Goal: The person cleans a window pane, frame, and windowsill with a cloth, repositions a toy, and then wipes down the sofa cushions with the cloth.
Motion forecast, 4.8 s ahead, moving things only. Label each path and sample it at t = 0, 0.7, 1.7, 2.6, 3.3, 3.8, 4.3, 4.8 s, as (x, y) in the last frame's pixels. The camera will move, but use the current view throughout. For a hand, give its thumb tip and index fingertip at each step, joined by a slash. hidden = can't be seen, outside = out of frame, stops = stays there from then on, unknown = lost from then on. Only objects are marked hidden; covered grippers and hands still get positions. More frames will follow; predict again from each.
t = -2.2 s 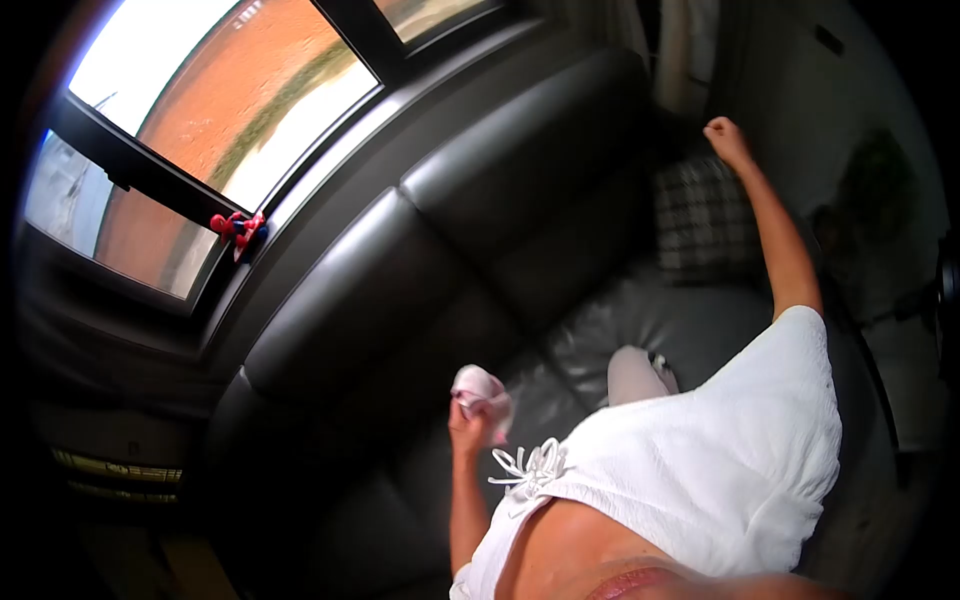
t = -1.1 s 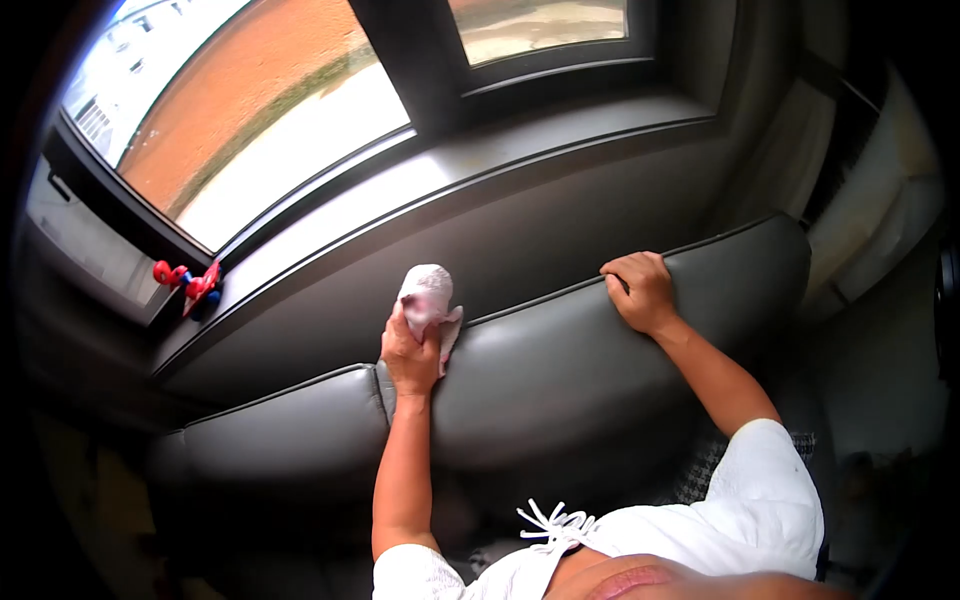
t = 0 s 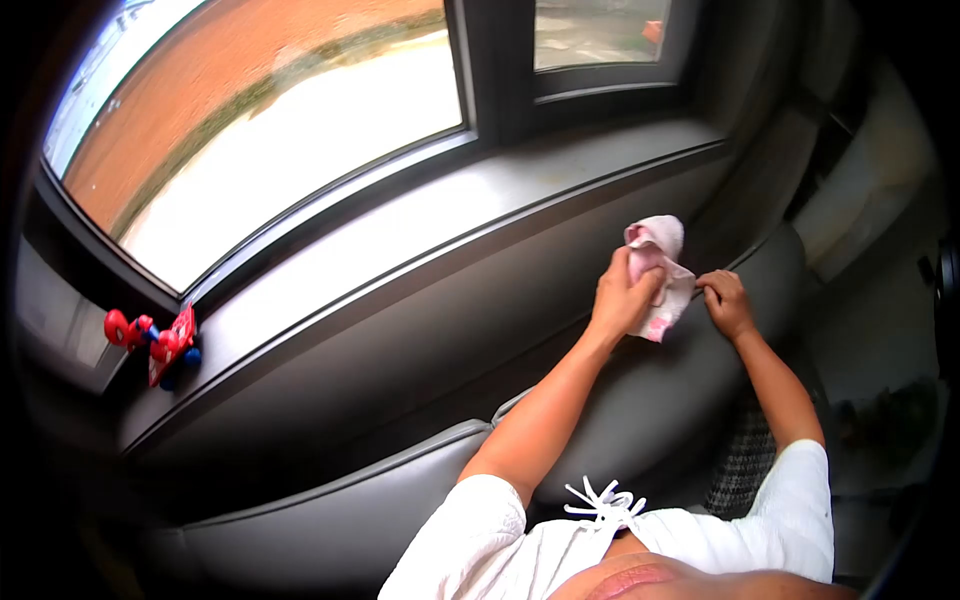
pink and white cloth: (658, 273) (633, 263) hidden (353, 18) (418, 127) (285, 150) (526, 157) (600, 129)
left hand: (656, 270)/(639, 250) (630, 263)/(622, 249) (647, 288)/(641, 260) (516, 240)/(493, 206) (525, 241)/(514, 216) (526, 233)/(521, 213) (528, 233)/(523, 210) (542, 223)/(534, 205)
right hand: (708, 287)/(704, 284) (703, 277)/(694, 265) outside (403, 22)/(368, 18) (429, 142)/(415, 130) (299, 190)/(267, 190) (558, 180)/(537, 159) (588, 169)/(589, 147)

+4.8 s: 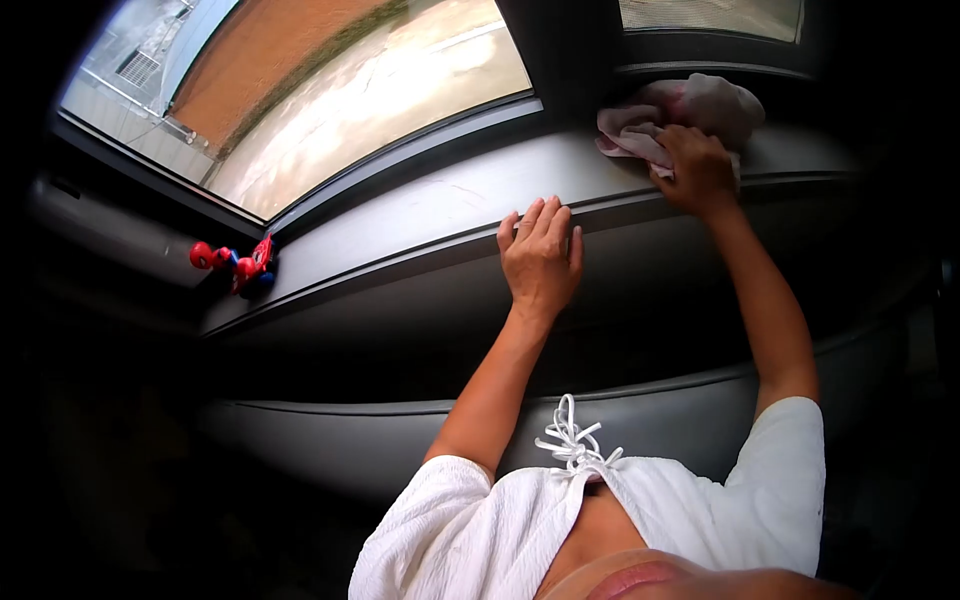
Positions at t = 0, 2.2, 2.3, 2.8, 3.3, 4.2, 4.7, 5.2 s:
pink and white cloth: (678, 120) hidden hidden (661, 65) (653, 21) outside (813, 6) (804, 51)

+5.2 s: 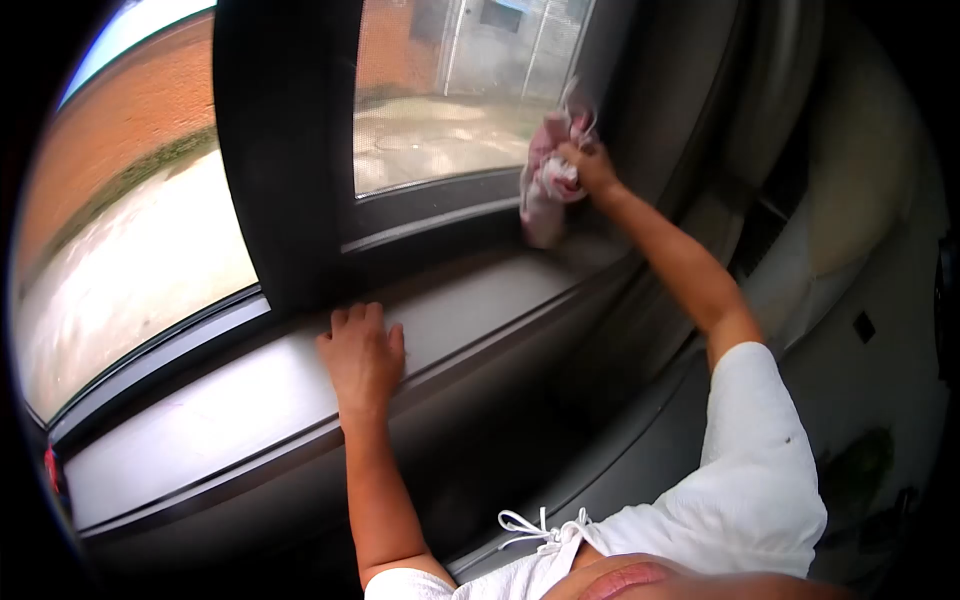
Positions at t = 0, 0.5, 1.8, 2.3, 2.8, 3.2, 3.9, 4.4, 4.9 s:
pink and white cloth: (555, 168) (460, 211) (707, 112) (680, 185) (625, 270) (516, 356) (591, 167) (376, 306) (466, 320)
left hand: (394, 331)/(376, 314) (399, 333)/(381, 320) (392, 331)/(383, 312) (399, 326)/(388, 312) (395, 327)/(386, 310) (400, 328)/(391, 308) (401, 330)/(389, 310) (401, 331)/(377, 304) (504, 318)/(500, 286)
right hand: (558, 141)/(554, 134) (475, 231)/(450, 221) (704, 84)/(712, 70) (657, 184)/(664, 187) (608, 272)/(609, 275) (499, 371)/(493, 367) (581, 204)/(589, 179) (402, 346)/(383, 310) (548, 323)/(538, 283)

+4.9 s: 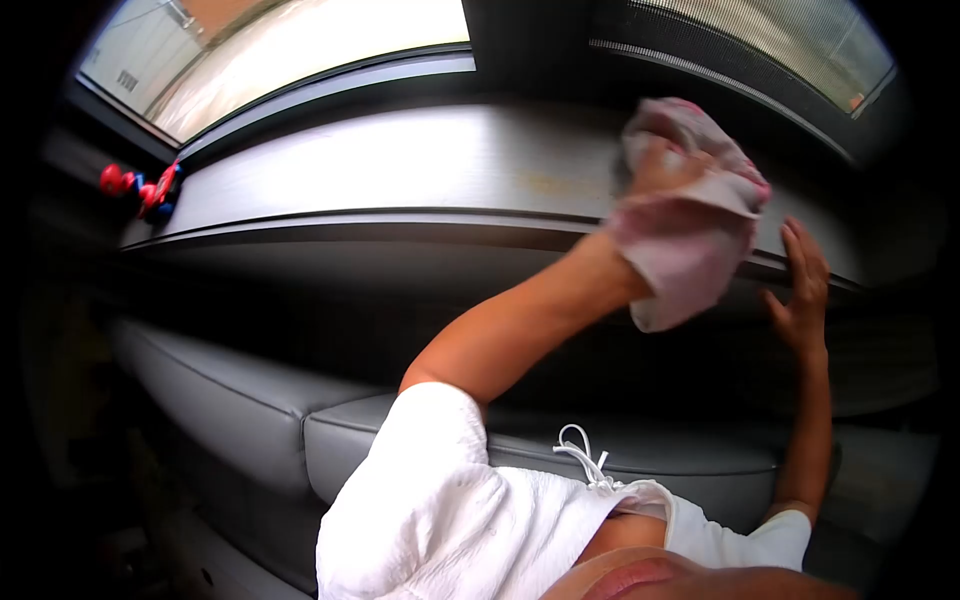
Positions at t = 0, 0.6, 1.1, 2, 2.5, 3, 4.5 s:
pink and white cloth: (690, 202) (471, 176) (357, 175) (345, 176) (327, 177) (343, 182) outside
left hand: (730, 234)/(748, 196) (452, 240)/(474, 169) (354, 230)/(362, 146) (368, 233)/(351, 162) (353, 224)/(334, 175) (357, 208)/(343, 164) outside
right hand: (763, 278)/(783, 228) (785, 271)/(795, 235) (636, 238)/(649, 168) (446, 185)/(488, 139) (432, 167)/(453, 134) (424, 167)/(453, 155) (452, 164)/(464, 186)

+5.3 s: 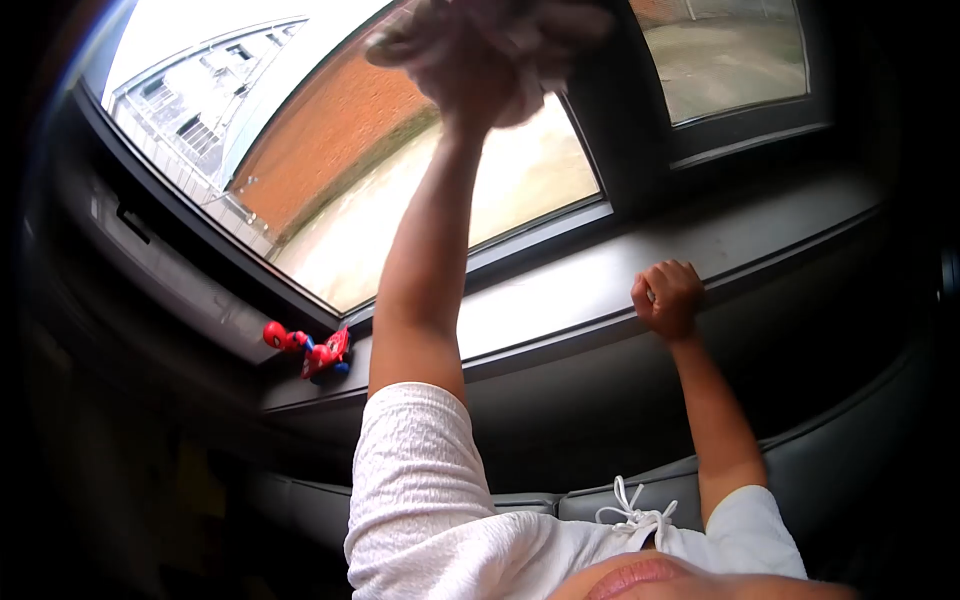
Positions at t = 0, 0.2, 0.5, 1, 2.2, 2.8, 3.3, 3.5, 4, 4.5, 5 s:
pink and white cloth: (487, 45) (524, 202) (410, 113) (374, 187) (562, 232) (675, 249) (509, 289) (570, 273) (615, 250) (614, 252) (401, 341)
left hand: (507, 47)/(497, 22) (541, 209)/(541, 180) (421, 103)/(403, 83) (398, 187)/(372, 172) (577, 258)/(589, 242) (690, 254)/(703, 235) (524, 290)/(525, 272) (602, 273)/(592, 260) (656, 243)/(647, 235) (654, 248)/(643, 239) (418, 331)/(410, 322)
right hand: (641, 273)/(649, 286) (641, 272)/(650, 285) (648, 272)/(653, 287) (641, 271)/(649, 285) (644, 274)/(652, 285) (632, 290)/(642, 281) (639, 279)/(650, 290) (646, 272)/(659, 288) (639, 269)/(649, 277) (663, 245)/(664, 249) (667, 236)/(669, 238)

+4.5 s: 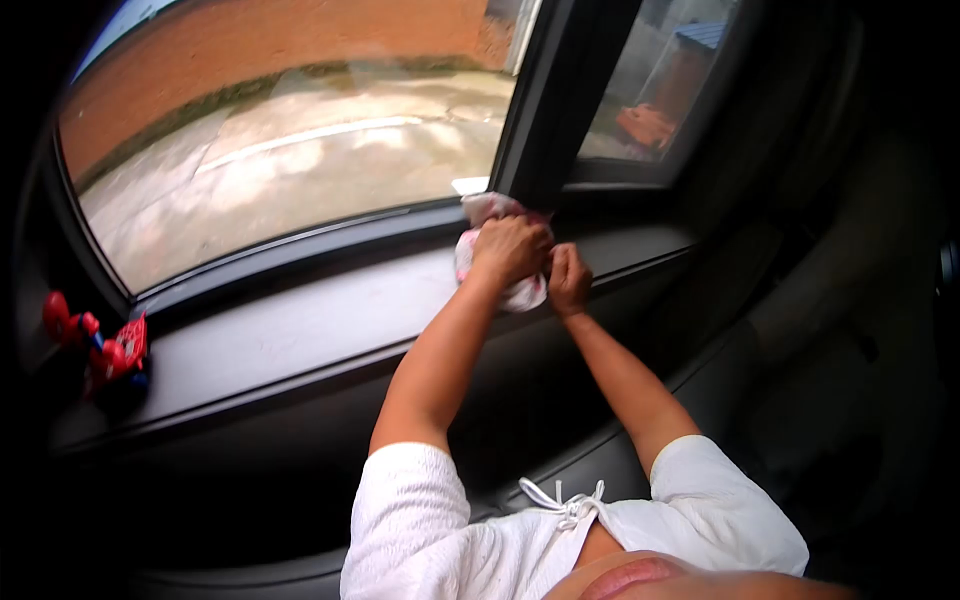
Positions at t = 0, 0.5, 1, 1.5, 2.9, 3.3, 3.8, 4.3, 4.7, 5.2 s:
pink and white cloth: (502, 249) (232, 340) (242, 355) (247, 348) (239, 368) (235, 368) (242, 363) (246, 358) (253, 329) hidden
left hand: (549, 249)/(534, 241) (256, 324)/(245, 311) (268, 331)/(257, 330) (270, 326)/(255, 318) (257, 347)/(249, 339) (256, 354)/(247, 344) (268, 350)/(257, 337) (269, 349)/(260, 333) (273, 311)/(274, 295) outside
right hand: (560, 247)/(553, 252) (549, 242)/(545, 245) (523, 228)/(522, 226) (502, 417)/(484, 414) (481, 485)/(460, 476) (482, 486)/(461, 474) (395, 344)/(392, 315) (356, 304)/(364, 297) (360, 301)/(366, 297) (366, 300)/(376, 302)

